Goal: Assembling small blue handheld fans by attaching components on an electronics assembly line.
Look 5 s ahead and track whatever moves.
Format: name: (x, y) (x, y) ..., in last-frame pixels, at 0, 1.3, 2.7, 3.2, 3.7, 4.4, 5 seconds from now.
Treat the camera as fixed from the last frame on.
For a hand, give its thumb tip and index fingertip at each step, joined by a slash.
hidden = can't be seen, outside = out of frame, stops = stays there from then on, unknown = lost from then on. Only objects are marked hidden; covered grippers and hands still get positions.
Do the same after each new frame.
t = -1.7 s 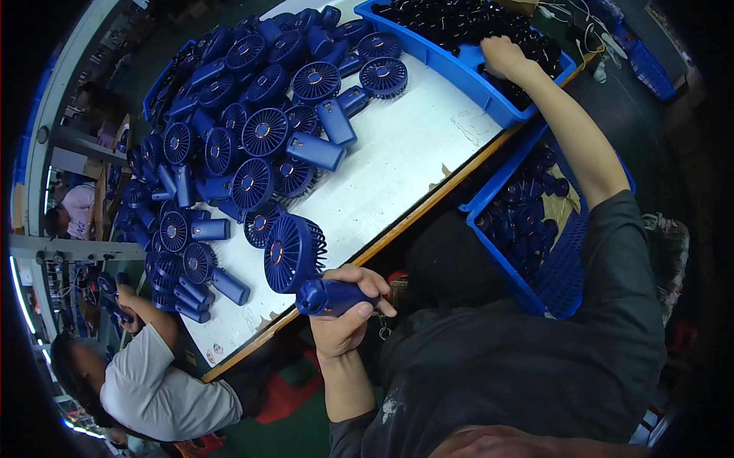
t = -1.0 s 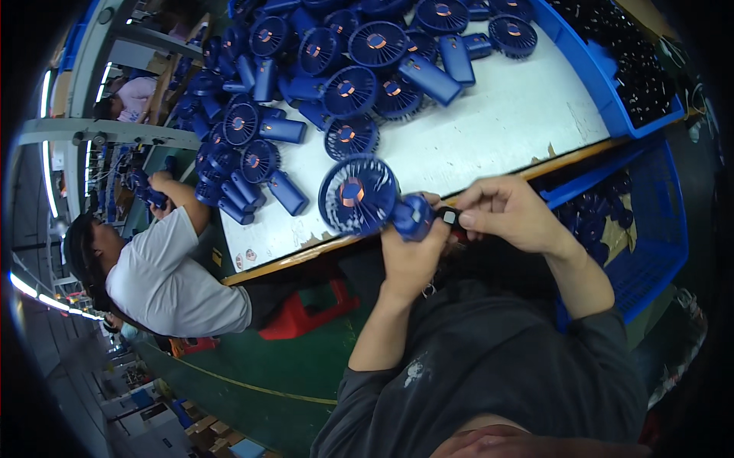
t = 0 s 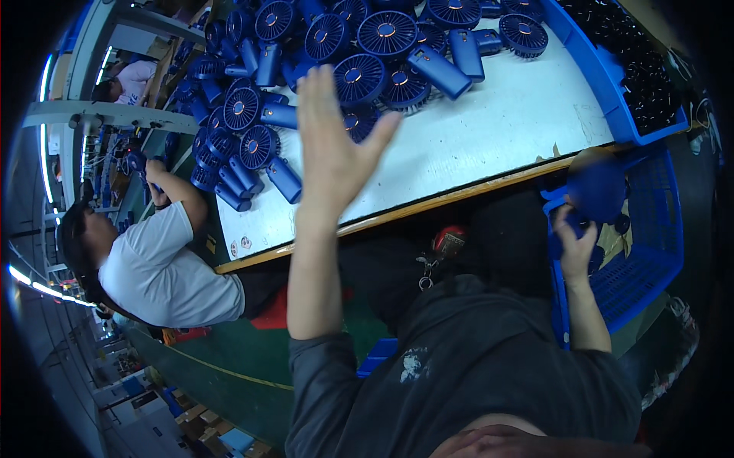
blue handheld fan: (354, 78) (448, 172) (416, 189) (418, 184) (603, 211) hidden hidden
blue handheld fan: (359, 121) (359, 121) (359, 121) (359, 121) (346, 119) (460, 210) (411, 178)
left hand: (394, 121)/(323, 68) (470, 247)/(479, 188) (455, 230)/(460, 212) (447, 214)/(464, 183) (317, 132)/(341, 97) (453, 194)/(438, 165) (455, 234)/(450, 202)
right hand: (562, 221)/(571, 198) (584, 125)/(582, 112) (451, 211)/(441, 190) (448, 239)/(449, 187) (588, 231)/(596, 220) (461, 257)/(465, 226) (605, 55)/(600, 42)

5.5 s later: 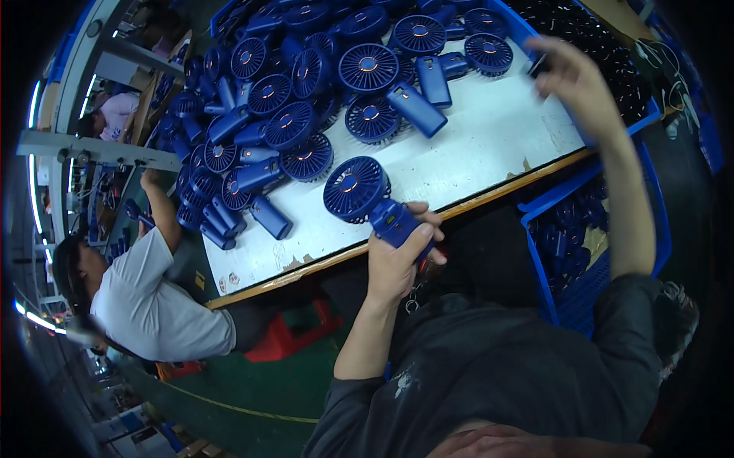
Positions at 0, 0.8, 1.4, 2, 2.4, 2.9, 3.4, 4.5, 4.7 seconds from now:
blue handheld fan: (369, 203) (389, 215) (584, 205) hidden hidden hidden hidden hidden hidden
blue handheld fan: (385, 82) (385, 82) (385, 82) (415, 90) (421, 206) (393, 199) (384, 190) stops
small black clip: (537, 65) (404, 228) hidden hidden hidden hidden hidden hidden hidden
small black clip: hidden hidden hidden hidden hidden hidden hidden (557, 70) (467, 213)
left hand: (428, 226)/(422, 207) (373, 217)/(423, 202) (406, 123)/(342, 96) (395, 80)/(358, 65) (396, 179)/(447, 176) (443, 263)/(443, 239) (438, 235)/(430, 216) (449, 210)/(434, 182) (452, 212)/(440, 181)
right hand: (541, 88)/(527, 52) (416, 243)/(395, 209) (568, 229)/(577, 214) (503, 189)/(511, 151) (436, 265)/(449, 233) (590, 74)/(588, 69) (570, 65)/(567, 62) (563, 76)/(557, 71) (481, 209)/(473, 203)

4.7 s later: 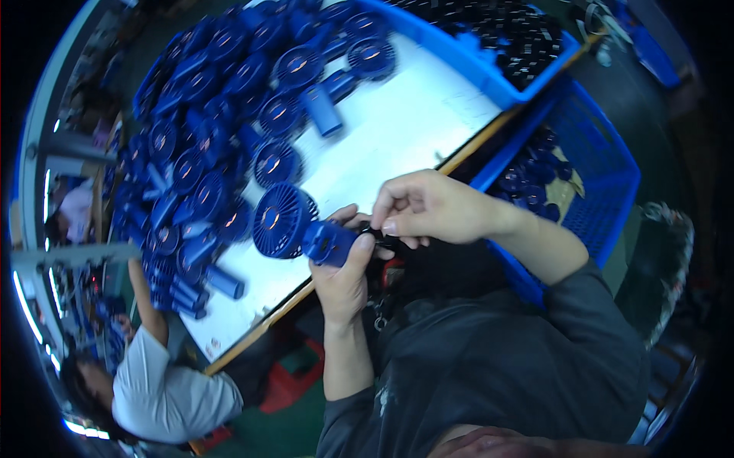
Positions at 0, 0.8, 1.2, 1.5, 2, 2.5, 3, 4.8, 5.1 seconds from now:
blue handheld fan: (299, 229) (326, 248) (433, 193) (531, 175) hidden hidden hidden hidden hidden
blue handheld fan: (203, 202) (203, 202) (203, 202) (209, 199) (340, 229) (341, 286) (291, 269) (320, 253) (320, 247)
small black clip: (376, 234) (335, 261) hidden hidden hidden hidden hidden hidden hidden
left hand: (365, 236)/(348, 208) (307, 260)/(351, 230) (382, 237)/(298, 182) (239, 197)/(187, 192) (250, 252)/(296, 207) (293, 269)/(357, 230) (353, 299)/(337, 264) (294, 276)/(345, 232) (358, 261)/(359, 228)
right hand: (388, 225)/(381, 221) (351, 271)/(324, 244) (428, 249)/(417, 221) (529, 198)/(536, 184) (432, 222)/(425, 180) (391, 314)/(383, 286) (485, 41)/(481, 40) (340, 274)/(310, 254) (363, 286)/(343, 242)

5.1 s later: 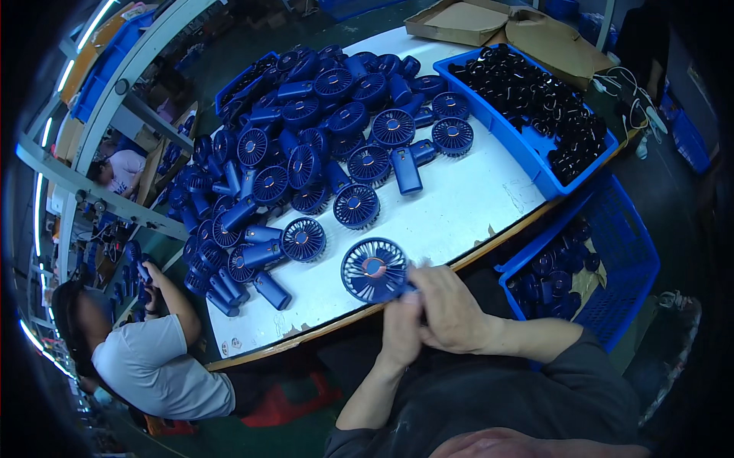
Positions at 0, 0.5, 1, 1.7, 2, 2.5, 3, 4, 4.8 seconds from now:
blue handheld fan: (385, 279) (552, 271) hidden hidden hidden hidden hidden hidden hidden
blue handheld fan: (291, 244) (291, 244) (370, 260) (414, 276) (387, 267) (361, 286) (363, 278) (384, 275) (557, 267)
small black clip: hidden hidden hidden hidden hidden (531, 131) (426, 272) hidden hidden
left hand: (413, 298)/(418, 273) (321, 251)/(282, 214) (357, 268)/(349, 226) (405, 289)/(445, 264) (419, 325)/(422, 290) (413, 317)/(408, 301) (420, 288)/(409, 273) (416, 292)/(414, 265) (287, 235)/(262, 222)
right hand: (411, 321)/(408, 280) (554, 293)/(564, 277) (492, 296)/(503, 254) (435, 319)/(440, 294) (541, 139)/(535, 132) (543, 142)/(541, 139) (447, 259)/(437, 250) (413, 316)/(404, 272) (554, 281)/(560, 269)

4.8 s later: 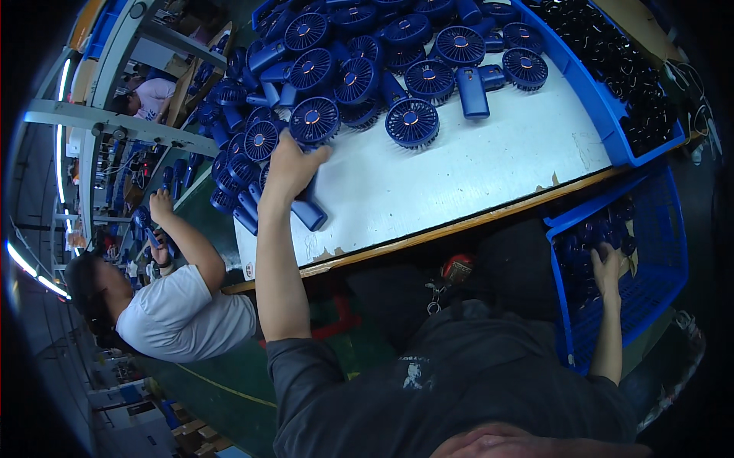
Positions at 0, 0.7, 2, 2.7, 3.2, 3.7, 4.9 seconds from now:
blue handheld fan: (309, 128) (438, 212) (432, 213) (551, 215) (614, 243) hidden hidden
blue handheld fan: (291, 199) (291, 199) (291, 199) (291, 199) (295, 189) (458, 224) (400, 210)
left hand: (327, 150)/(299, 134) (431, 228)/(480, 200) (462, 243)/(469, 225) (464, 222)/(414, 158) (312, 195)/(267, 191) (442, 227)/(419, 194) (462, 246)/(459, 229)
right hand: (595, 252)/(602, 241) (458, 256)/(468, 232) (474, 227)/(459, 206) (522, 254)/(524, 222) (598, 264)/(609, 254) (469, 268)/(469, 237) (594, 82)/(589, 86)

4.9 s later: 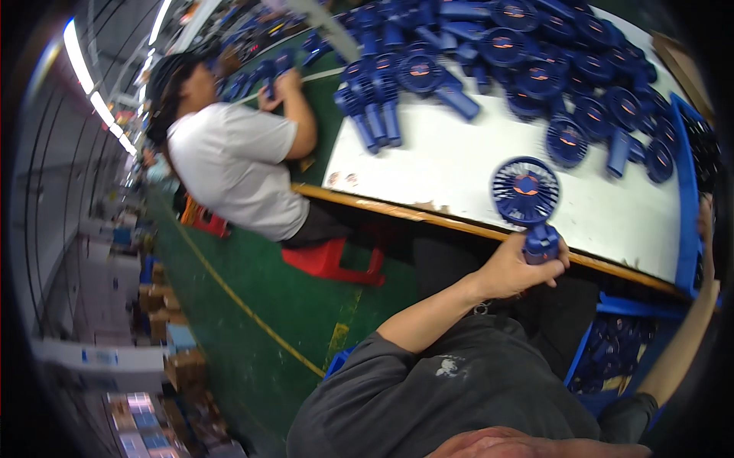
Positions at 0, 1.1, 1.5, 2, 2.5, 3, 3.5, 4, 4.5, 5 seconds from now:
blue handheld fan: (531, 207) (571, 233) (610, 266) (625, 347) hidden hidden hidden hidden hidden hidden
blue handheld fan: (434, 84) (434, 84) (434, 84) (432, 83) (572, 241) (561, 243) (517, 205) (518, 213) (506, 194) (536, 204)
small black clip: hidden hidden hidden hidden hidden hidden hidden hidden (709, 199) (570, 247)
left hand: (564, 267)/(566, 252) (539, 223)/(571, 241) (596, 289)/(600, 232) (462, 96)/(452, 89) (552, 274)/(556, 250) (545, 245)/(583, 252) (532, 266)/(538, 247) (532, 266)/(534, 247) (531, 245)/(533, 227) (566, 255)/(564, 235)
right hand: (698, 209)/(693, 210) (552, 264)/(561, 231) (571, 286)/(592, 258) (610, 360)/(620, 365) (554, 292)/(557, 269) (538, 298)/(552, 272) (648, 245)/(650, 233) (699, 219)/(701, 209) (701, 206)/(702, 190) (572, 266)/(582, 249)

